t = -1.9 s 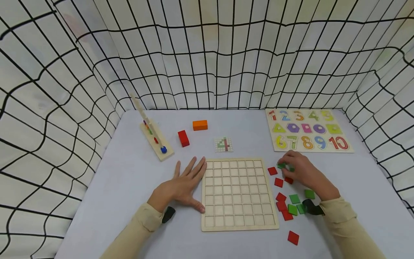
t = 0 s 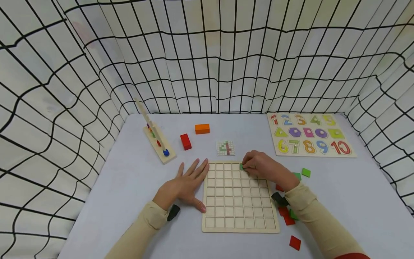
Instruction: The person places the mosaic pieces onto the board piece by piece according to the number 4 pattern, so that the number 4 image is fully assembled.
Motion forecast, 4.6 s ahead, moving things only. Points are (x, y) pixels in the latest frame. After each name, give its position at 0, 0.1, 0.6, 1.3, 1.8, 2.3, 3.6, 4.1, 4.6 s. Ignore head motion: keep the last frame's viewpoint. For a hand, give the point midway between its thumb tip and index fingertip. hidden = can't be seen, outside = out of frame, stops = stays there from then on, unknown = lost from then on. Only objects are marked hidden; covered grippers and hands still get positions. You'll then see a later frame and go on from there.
green square mosaic tile: (297, 176) (297, 176) (297, 176) (297, 176) (297, 176) (297, 176) (287, 171) (273, 171) (256, 171)
right hand: (236, 168) (236, 168) (237, 170) (252, 168) (263, 171) (275, 175) (276, 175) (264, 175) (247, 173)

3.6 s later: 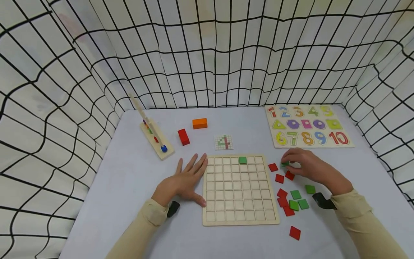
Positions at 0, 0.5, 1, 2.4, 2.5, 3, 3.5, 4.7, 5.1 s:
green square mosaic tile: (285, 164) (272, 165) (255, 165) (236, 168) stops
lime green square mosaic tile: (307, 164) (307, 164) (307, 164) (307, 164) (307, 164) (307, 164) (307, 164) (307, 165) (298, 163)
right hand: (275, 168) (263, 169) (246, 168) (227, 170) (227, 170) (245, 168) (268, 170) (295, 168) (287, 167)

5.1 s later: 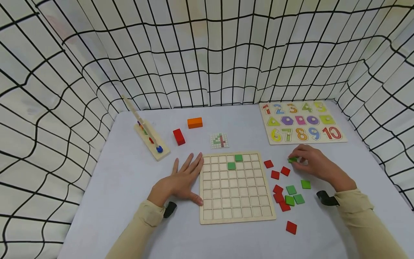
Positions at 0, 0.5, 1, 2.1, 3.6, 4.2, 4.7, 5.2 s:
lime green square mosaic tile: (292, 160) (279, 159) (265, 160) (222, 175) stops
right hand: (282, 164) (269, 163) (255, 163) (213, 178) (231, 178) (246, 179) (259, 182) (272, 185)

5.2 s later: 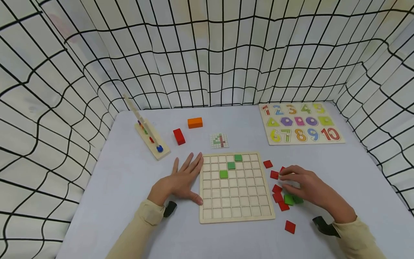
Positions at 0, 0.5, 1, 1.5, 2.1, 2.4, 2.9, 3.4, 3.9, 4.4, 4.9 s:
lime green square mosaic tile: (305, 185) (305, 185) (305, 185) (305, 185) (303, 183) (300, 181) (284, 173) (259, 176) (246, 177) (234, 179) (218, 182)
right hand: (271, 185) (281, 193) (280, 194) (289, 190) (296, 188) (292, 187) (275, 180) (253, 181) (239, 183) (227, 183) (210, 186)

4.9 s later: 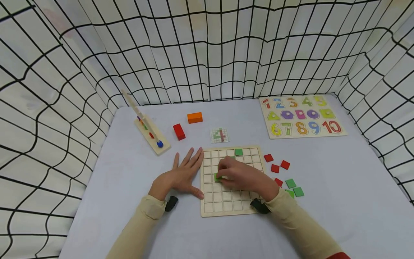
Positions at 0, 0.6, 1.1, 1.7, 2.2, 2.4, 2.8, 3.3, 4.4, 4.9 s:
green square mosaic tile: (290, 183) (290, 183) (290, 183) (290, 183) (290, 183) (290, 183) (290, 183) (290, 183) (277, 179) (258, 178)
right hand: (211, 181) (208, 182) (210, 184) (224, 182) (238, 183) (246, 182) (262, 184) (278, 188) (266, 183) (248, 182)

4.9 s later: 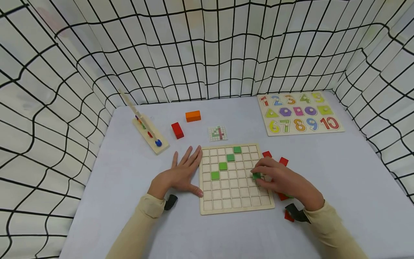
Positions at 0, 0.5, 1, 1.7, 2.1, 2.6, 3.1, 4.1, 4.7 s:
green square mosaic tile: (257, 176) (235, 179) (218, 185) stops
lime green square mosaic tile: (289, 192) (289, 192) (289, 192) (289, 192) (289, 192) hidden hidden (289, 189) (267, 183)
right hand: (247, 179) (226, 183) (209, 187) (210, 190) (222, 188) (240, 188) (263, 189) (275, 194) (255, 187)

